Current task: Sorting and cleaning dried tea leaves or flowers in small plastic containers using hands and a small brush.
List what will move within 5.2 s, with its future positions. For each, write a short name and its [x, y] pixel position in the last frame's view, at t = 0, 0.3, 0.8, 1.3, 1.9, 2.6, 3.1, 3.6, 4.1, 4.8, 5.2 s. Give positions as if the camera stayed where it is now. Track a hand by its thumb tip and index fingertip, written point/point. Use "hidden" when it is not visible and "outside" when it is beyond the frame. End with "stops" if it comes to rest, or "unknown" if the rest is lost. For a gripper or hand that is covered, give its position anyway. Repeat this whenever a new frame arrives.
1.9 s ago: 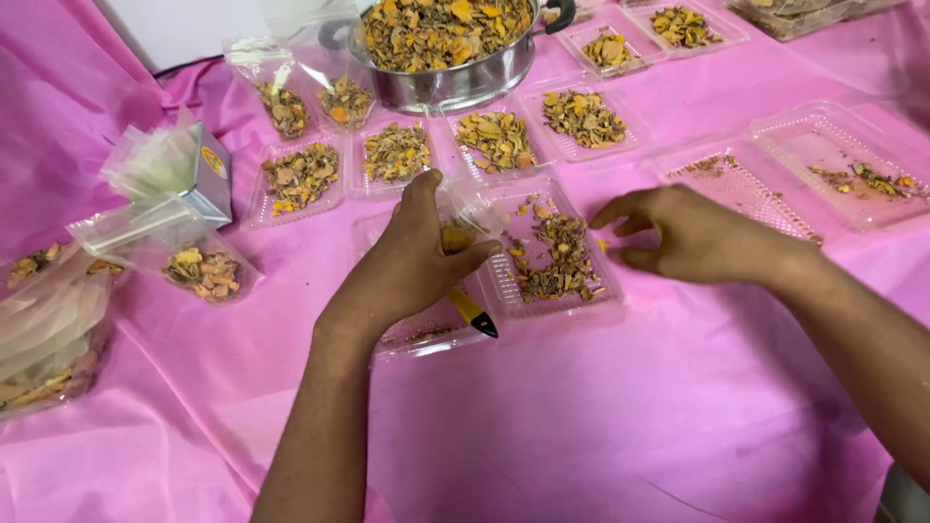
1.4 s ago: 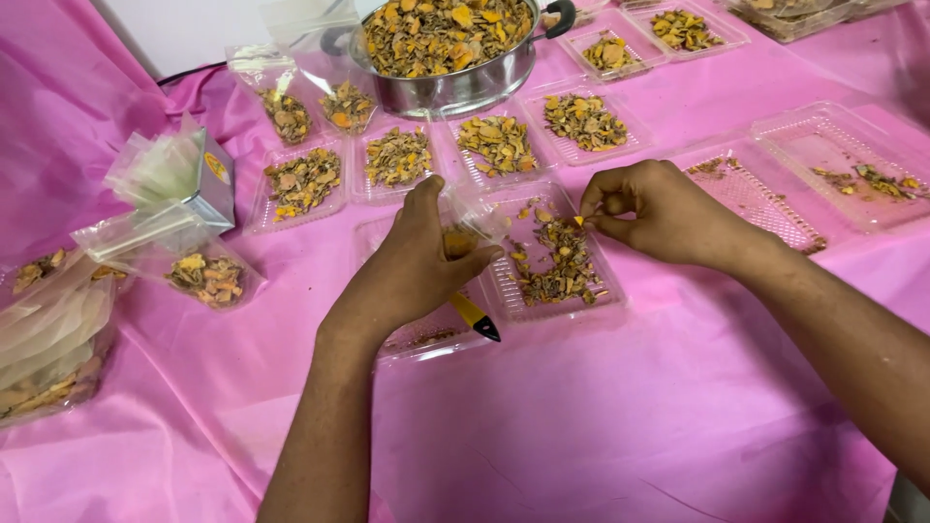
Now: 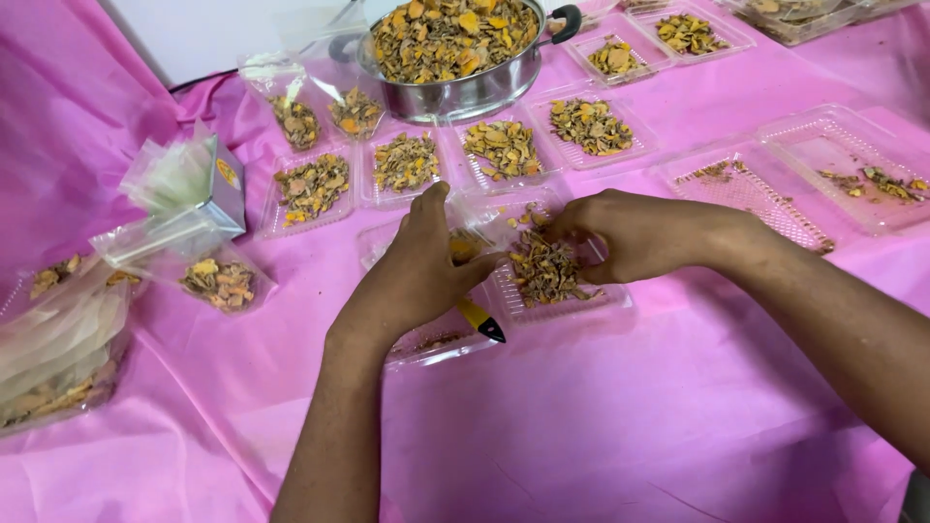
small clear zip bag: [469, 235] [470, 235] [475, 235] [474, 235] [475, 237] [484, 234] [481, 234] [485, 234] [489, 234] [504, 234] [507, 230]
bunch of dried yellow-brown pieces: [546, 269] [537, 264] [539, 265] [545, 270] [535, 265] [551, 267] [536, 272] [544, 263] [528, 196] [527, 223] [577, 274]
left hand: [503, 257]/[440, 185] [489, 258]/[443, 186] [500, 261]/[443, 189] [500, 261]/[440, 189] [493, 258]/[458, 200] [507, 271]/[460, 201] [501, 274]/[457, 202] [512, 271]/[467, 199] [529, 272]/[486, 201] [542, 271]/[500, 202] [545, 270]/[501, 199]
right hand: [588, 272]/[574, 269] [561, 256]/[536, 254] [559, 230]/[528, 229] [560, 250]/[535, 251] [536, 280]/[517, 264] [552, 288]/[532, 246] [538, 291]/[518, 267] [542, 278]/[520, 259] [516, 223]/[493, 206] [522, 210]/[490, 207] [546, 219]/[517, 205]

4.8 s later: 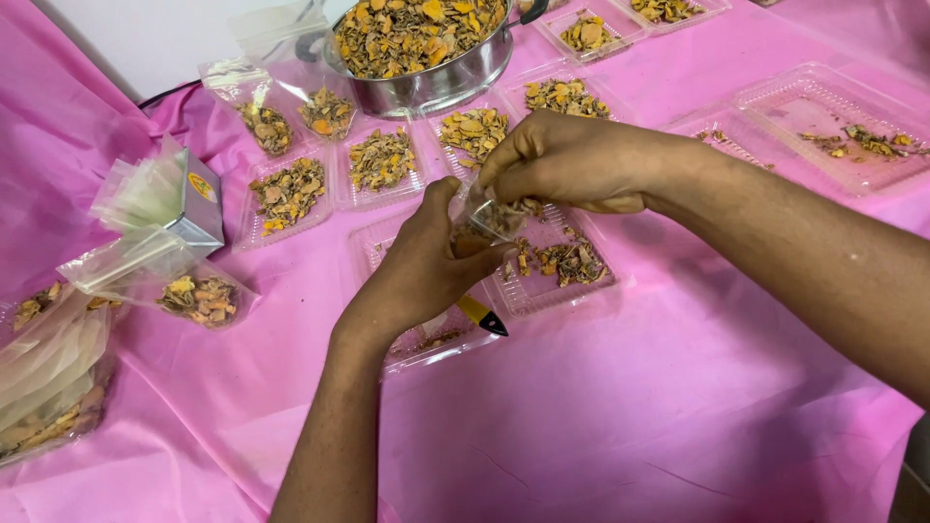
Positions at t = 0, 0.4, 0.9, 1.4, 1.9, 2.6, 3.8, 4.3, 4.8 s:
small clear zip bag: [478, 227] [481, 222] [471, 219] [465, 211] [436, 206] [454, 230] stops
bunch of dried yellow-brown pieces: [501, 214] [558, 261] [558, 261] [558, 261] [558, 261] [558, 261] [551, 253] [544, 254] [539, 256]
left hand: [518, 262]/[472, 194] [520, 261]/[474, 191] [508, 245]/[452, 168] [490, 237]/[442, 163] [469, 224]/[409, 151] [481, 259]/[426, 187] [478, 254]/[424, 189] stops
right hand: [492, 202]/[461, 201] [520, 208]/[491, 195] [483, 175]/[456, 205] [497, 167]/[463, 193] [519, 201]/[438, 201] [518, 216]/[487, 199] [598, 272]/[564, 240] [580, 240]/[580, 236] [545, 244]/[555, 232]

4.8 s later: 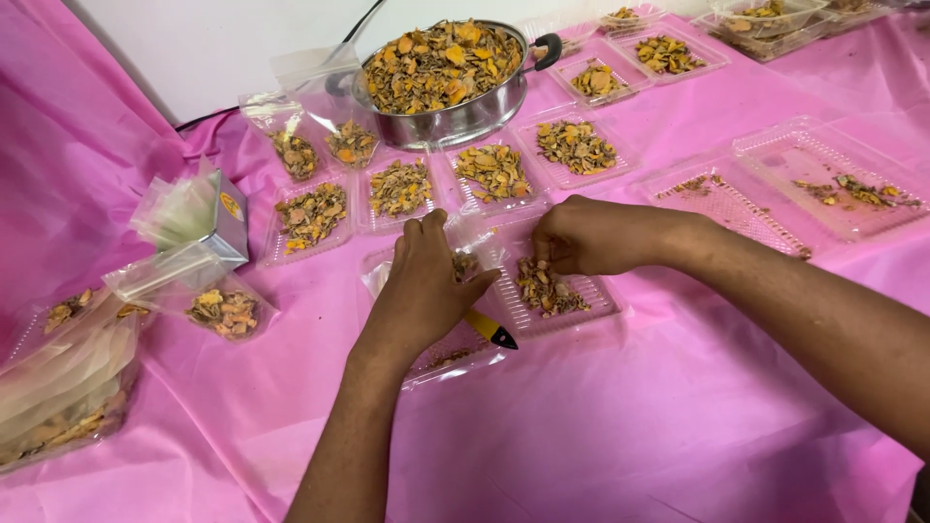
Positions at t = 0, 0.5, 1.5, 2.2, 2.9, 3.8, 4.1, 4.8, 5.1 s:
bunch of dried yellow-brown pieces: [548, 286] [549, 283] [529, 268] [534, 260] [528, 267] [515, 273] [525, 263] [501, 225] [551, 278]
left hand: [491, 278]/[445, 217] [488, 278]/[444, 215] [493, 277]/[445, 219] [489, 283]/[446, 219] [495, 280]/[449, 222] [498, 279]/[451, 219] [497, 285]/[451, 221] [518, 280]/[469, 226] [510, 259]/[465, 211]
right hand: [554, 275]/[563, 265] [578, 317]/[559, 294] [553, 288]/[549, 288] [565, 276]/[522, 226] [533, 281]/[515, 251] [534, 284]/[521, 285] [527, 268]/[515, 265] [492, 212]/[485, 236] [492, 200]/[477, 224]

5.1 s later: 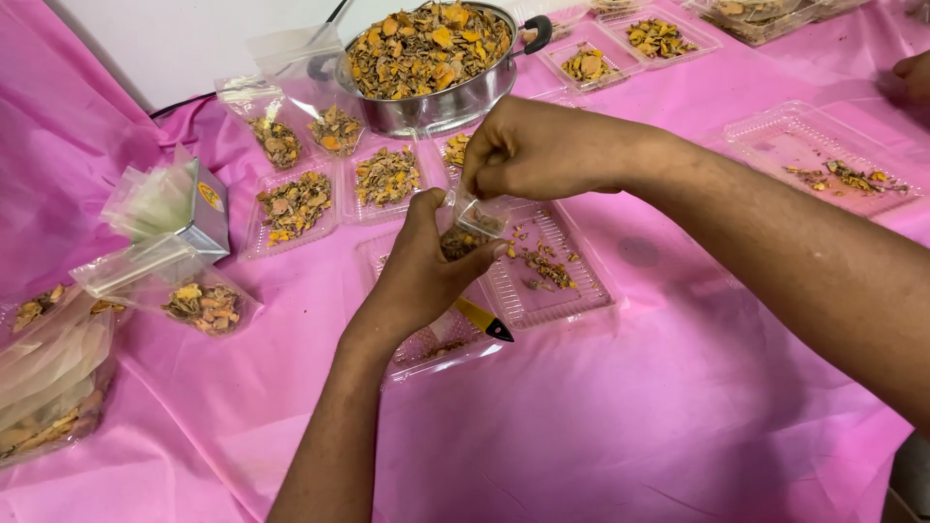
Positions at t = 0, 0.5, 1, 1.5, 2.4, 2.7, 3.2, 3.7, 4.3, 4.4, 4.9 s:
bunch of dried yellow-brown pieces: [546, 266] [546, 266] [547, 266] [544, 265] [528, 245] [529, 244] [524, 246] [516, 253] [480, 214] [526, 253] [521, 254]
left hand: [502, 246]/[455, 197] [494, 248]/[433, 191] [494, 249]/[433, 193] [494, 252]/[433, 194] [498, 257]/[437, 198] [499, 257]/[438, 198] [496, 255]/[435, 197] [502, 249]/[438, 196] [506, 261]/[443, 199] [500, 259]/[436, 199] [492, 251]/[425, 192]
right hand: [482, 186]/[467, 211] [569, 278]/[520, 247] [581, 267]/[581, 266] [558, 269]/[567, 276] [555, 266]/[514, 237] [544, 271]/[511, 231] [541, 262]/[511, 247] [541, 259]/[531, 261] [487, 214]/[453, 221] [487, 200]/[450, 198] [571, 253]/[567, 255]

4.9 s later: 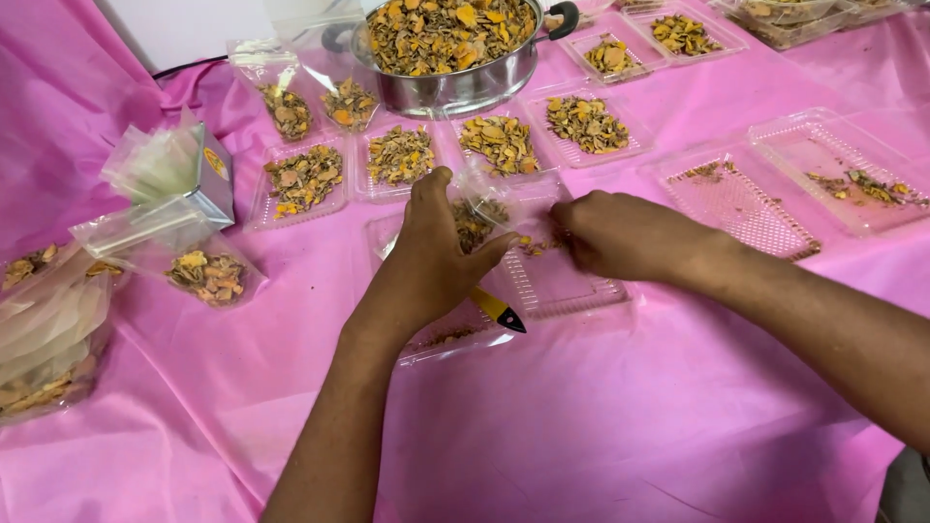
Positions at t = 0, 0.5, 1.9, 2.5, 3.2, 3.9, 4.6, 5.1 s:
small clear zip bag: [477, 212] [475, 214] [451, 201] stops
left hand: [510, 238]/[442, 173] [509, 239]/[444, 174] [488, 224]/[421, 152] stops
right hand: [586, 247]/[580, 249] [542, 248]/[538, 250] [547, 271]/[511, 245] [537, 268]/[519, 267] [545, 219]/[531, 219] [580, 252]/[545, 248] [540, 271]/[503, 246] [538, 275]/[542, 281]

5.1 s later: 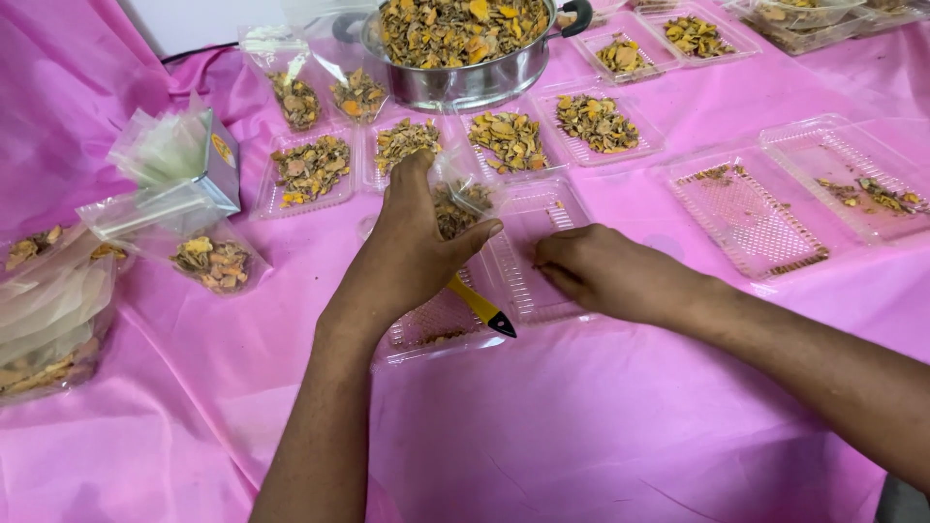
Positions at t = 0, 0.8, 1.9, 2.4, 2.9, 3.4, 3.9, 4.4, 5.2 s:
bunch of dried yellow-brown pieces: [543, 258] [552, 261] [563, 262] hidden hidden hidden [567, 262] [568, 273] [580, 269]
right hand: [545, 272]/[548, 279] [558, 245]/[536, 230] [565, 274]/[549, 275] [567, 271]/[576, 280] [569, 269]/[551, 277] [560, 275]/[551, 280] [563, 279]/[537, 263] [578, 280]/[553, 276] [536, 187]/[526, 184]

